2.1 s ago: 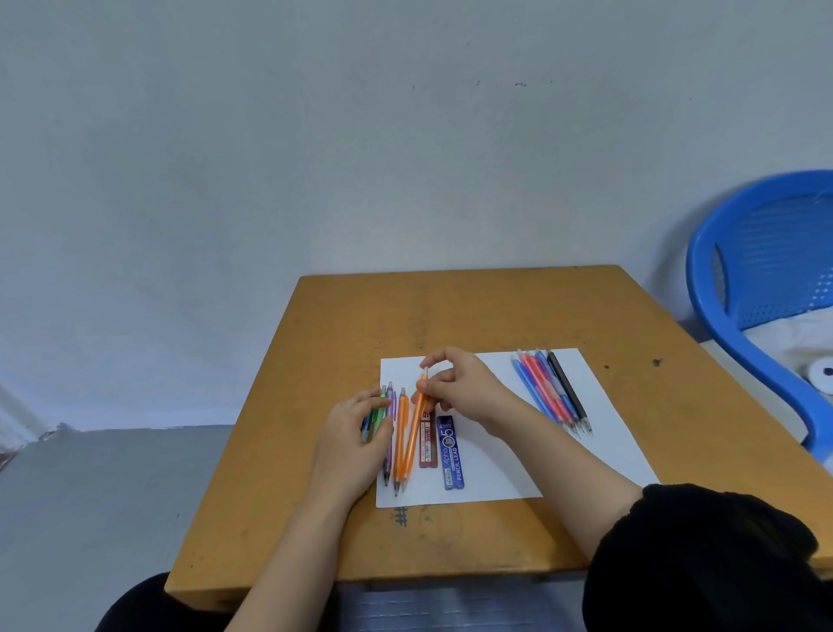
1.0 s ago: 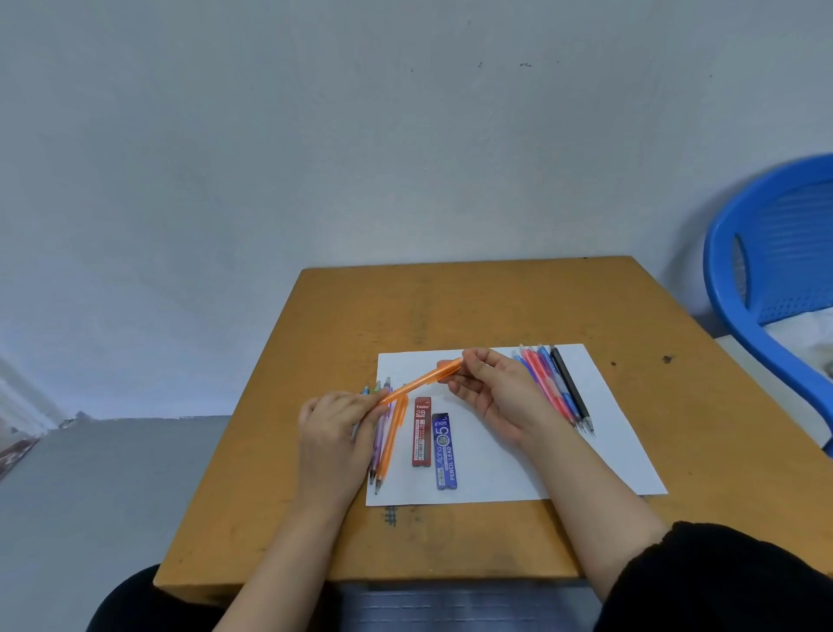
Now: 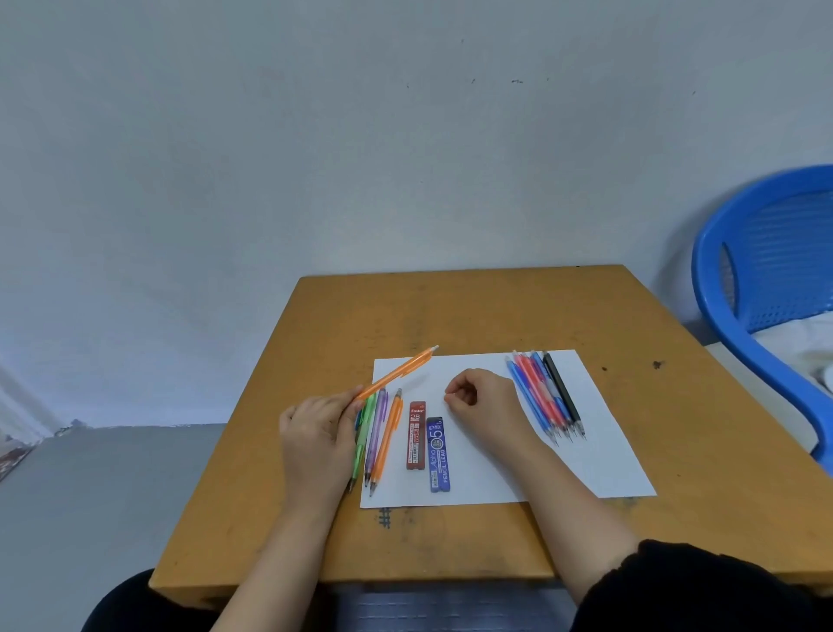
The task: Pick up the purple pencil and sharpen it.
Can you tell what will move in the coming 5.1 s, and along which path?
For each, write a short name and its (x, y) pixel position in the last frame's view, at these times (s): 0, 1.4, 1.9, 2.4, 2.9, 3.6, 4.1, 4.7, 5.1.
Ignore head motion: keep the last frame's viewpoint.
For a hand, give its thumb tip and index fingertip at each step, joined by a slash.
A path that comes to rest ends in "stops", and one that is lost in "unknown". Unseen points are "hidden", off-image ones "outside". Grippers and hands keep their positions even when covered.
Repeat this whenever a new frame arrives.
orange mechanical pencil: (389, 377) (392, 387) (394, 389) (386, 387) (352, 396) (465, 411) (474, 449) (479, 481) (479, 481)
right hand: (450, 393)/(446, 393) (471, 386)/(462, 386) (461, 391)/(458, 390) (442, 373)/(443, 353) (409, 343)/(424, 314) (467, 358)/(471, 332) (462, 394)/(467, 370) (451, 385)/(454, 356) (429, 471)/(432, 400)

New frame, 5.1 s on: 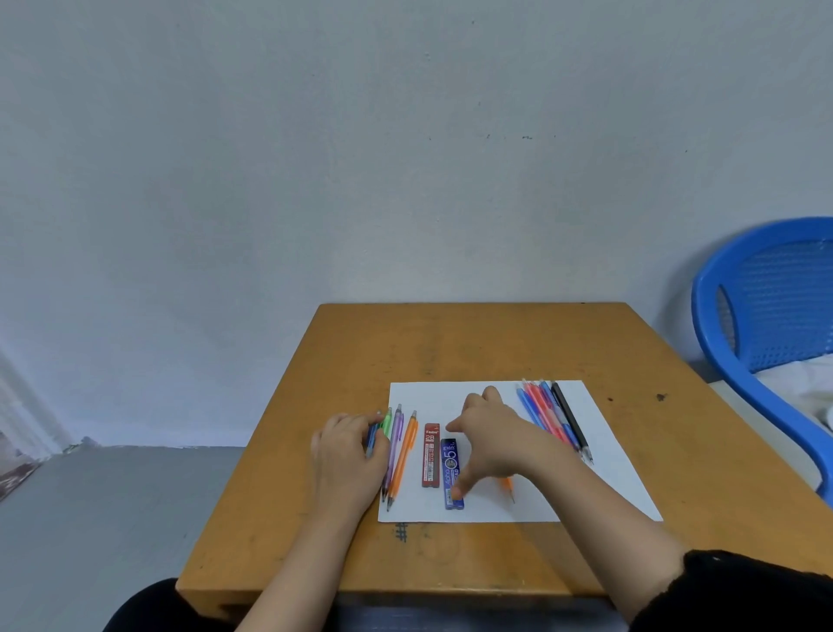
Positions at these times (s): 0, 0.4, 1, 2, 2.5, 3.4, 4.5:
blue pencil lead case: (452, 473) (451, 475) (450, 472) (429, 416) (429, 421) (428, 411) (479, 408)
left hand: (382, 423)/(380, 406) (383, 422)/(379, 405) (387, 423)/(384, 413) (415, 438)/(405, 419) (419, 438)/(409, 425) (416, 437)/(405, 423) (374, 405)/(435, 417)
right hand: (443, 489)/(446, 422) (439, 495)/(442, 435) (438, 471)/(440, 428) (453, 411)/(448, 385) (466, 402)/(447, 380) (431, 419)/(421, 390) (494, 407)/(473, 387)

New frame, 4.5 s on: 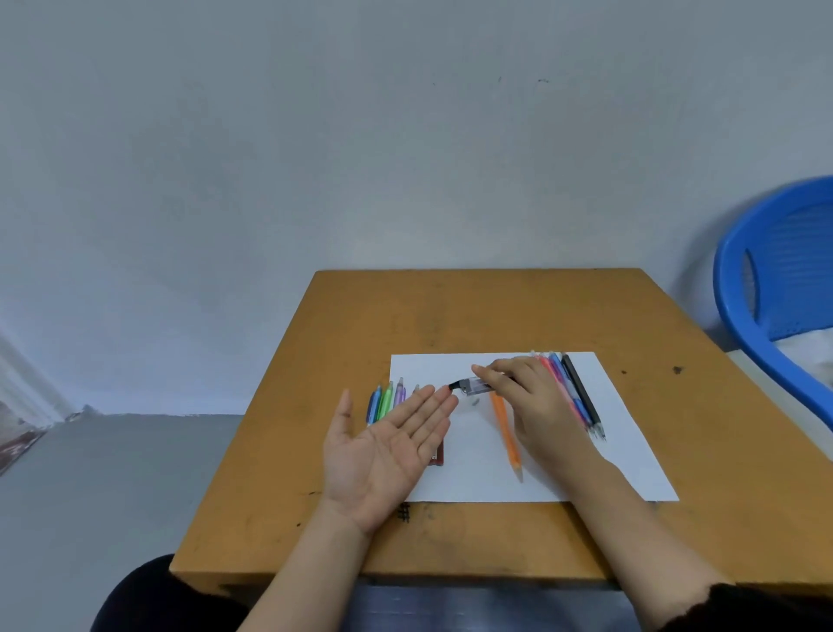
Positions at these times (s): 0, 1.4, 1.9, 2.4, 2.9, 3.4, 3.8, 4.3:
blue pencil lead case: (487, 384) (492, 387) (481, 389) (465, 401) (481, 386) (492, 380) (492, 380) (512, 367)
thin pencil lead: hidden hidden hidden hidden (441, 403) (445, 393) (455, 390) (381, 381)
left hand: (374, 384)/(440, 394) (380, 382)/(446, 400) (431, 422)/(443, 402) (426, 420)/(431, 411) (414, 417)/(414, 406) (434, 416)/(425, 393) (440, 396)/(441, 386) (370, 385)/(377, 380)
right hand: (503, 383)/(480, 362) (523, 376)/(481, 374) (515, 388)/(480, 378) (488, 399)/(461, 393) (504, 390)/(479, 378) (508, 386)/(495, 368) (506, 386)/(493, 368) (525, 376)/(509, 356)

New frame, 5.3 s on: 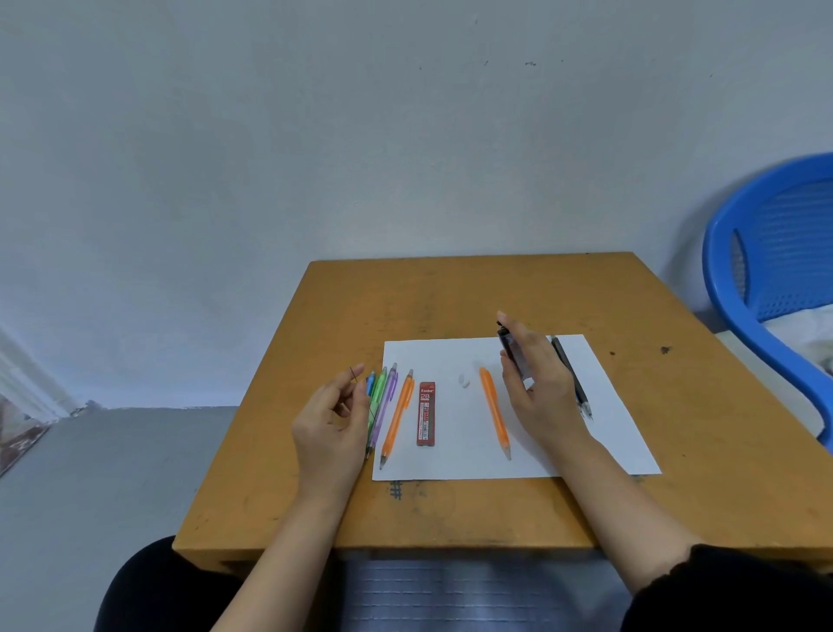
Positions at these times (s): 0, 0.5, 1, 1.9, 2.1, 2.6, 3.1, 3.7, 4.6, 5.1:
orange mechanical pencil: (496, 412) (496, 412) (496, 412) (496, 412) (496, 412) (496, 412) (489, 392) (486, 367) (464, 332) (464, 332)
blue pencil lead case: (517, 358) (484, 367) (451, 407) (446, 412) (436, 408) (424, 411) stops
red pencil lead case: (426, 413) (426, 413) (426, 413) (426, 413) (407, 418) stops
left hand: (366, 386)/(363, 364) (359, 384)/(359, 365) (353, 382)/(354, 365) (352, 384)/(353, 365) (353, 384)/(354, 366) (354, 384)/(355, 365) (371, 386)/(369, 372) (385, 322)/(390, 312) (381, 303)/(380, 295) (392, 307)/(392, 298)
right hand: (506, 351)/(505, 310) (475, 369)/(470, 338) (443, 394)/(445, 365) (439, 435)/(428, 398) (427, 431)/(419, 393) (411, 432)/(407, 396) (481, 388)/(483, 365) (490, 365)/(489, 352) (454, 333)/(446, 311) (453, 334)/(448, 310)

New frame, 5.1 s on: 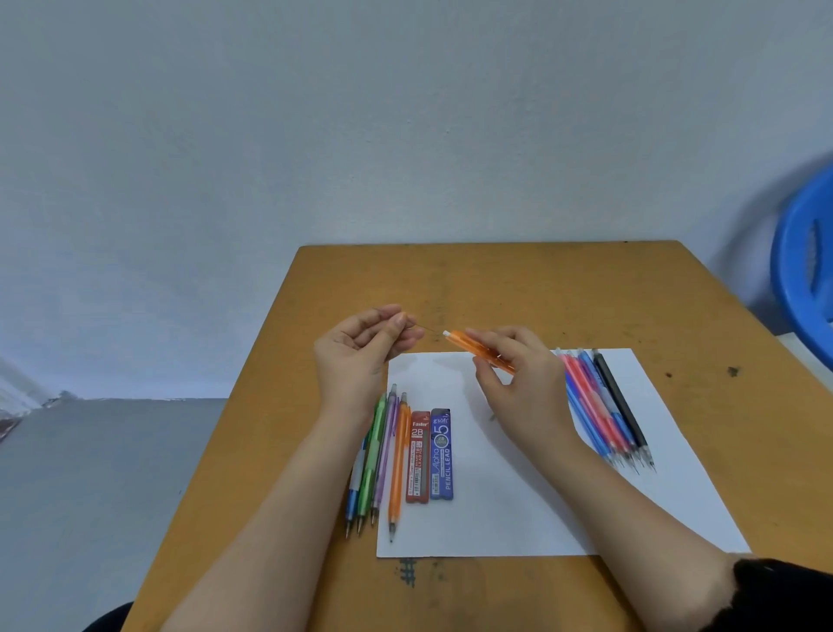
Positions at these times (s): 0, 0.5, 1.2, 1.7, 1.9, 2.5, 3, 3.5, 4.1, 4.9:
orange mechanical pencil: (493, 356) (494, 357) (493, 357) (492, 357) (492, 359) (482, 362) (471, 347) (381, 312) (385, 334) (408, 345)
tiny white pencil eraser: (492, 418) (492, 418) (492, 418) (492, 418) (492, 418) (492, 418) (492, 418) (492, 418) (492, 415) (489, 402)
left hand: (401, 321)/(401, 309) (406, 320)/(406, 309) (418, 325)/(418, 314) (417, 323)/(417, 315) (423, 324)/(424, 317) (430, 321)/(428, 310) (451, 335)/(450, 306) (351, 287)/(354, 269) (409, 314)/(405, 287) (429, 328)/(429, 303)
right hand: (477, 354)/(471, 324) (475, 355)/(469, 326) (477, 355)/(470, 328) (472, 353)/(467, 325) (472, 354)/(465, 325) (461, 355)/(459, 325) (466, 347)/(464, 315) (481, 355)/(462, 332) (501, 412)/(491, 409) (492, 401)/(492, 403)

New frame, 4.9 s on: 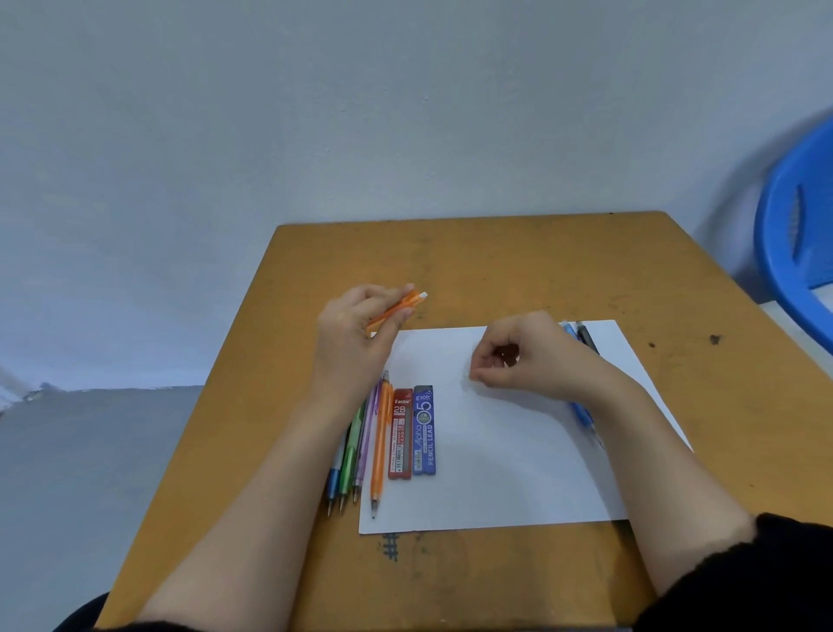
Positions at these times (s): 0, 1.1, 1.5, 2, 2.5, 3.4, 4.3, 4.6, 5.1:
orange mechanical pencil: (383, 319) (396, 333) (395, 333) (392, 333) (392, 336) (409, 340) (479, 315) (508, 334) (525, 337)
small clear pencil cap: (466, 384) (466, 384) (466, 384) (466, 384) (456, 358) (463, 322) (523, 261) (545, 279) (578, 294)
tiny white pencil eraser: (471, 377) (461, 332) (457, 338) (448, 320) (449, 323) hidden hidden hidden hidden
left hand: (409, 304)/(409, 278) (437, 329)/(446, 313) (435, 336)/(443, 324) (427, 324)/(433, 307) (431, 324)/(435, 308) (439, 328)/(442, 309) (445, 318)/(456, 334) (441, 309)/(497, 382) (445, 311)/(508, 408)
right hand: (475, 376)/(474, 377) (467, 330)/(466, 332) (465, 333)/(466, 337) (464, 352)/(464, 337) (461, 361)/(453, 355) (470, 325)/(461, 311) (517, 266)/(506, 265) (540, 269)/(529, 299) (564, 283)/(564, 323)

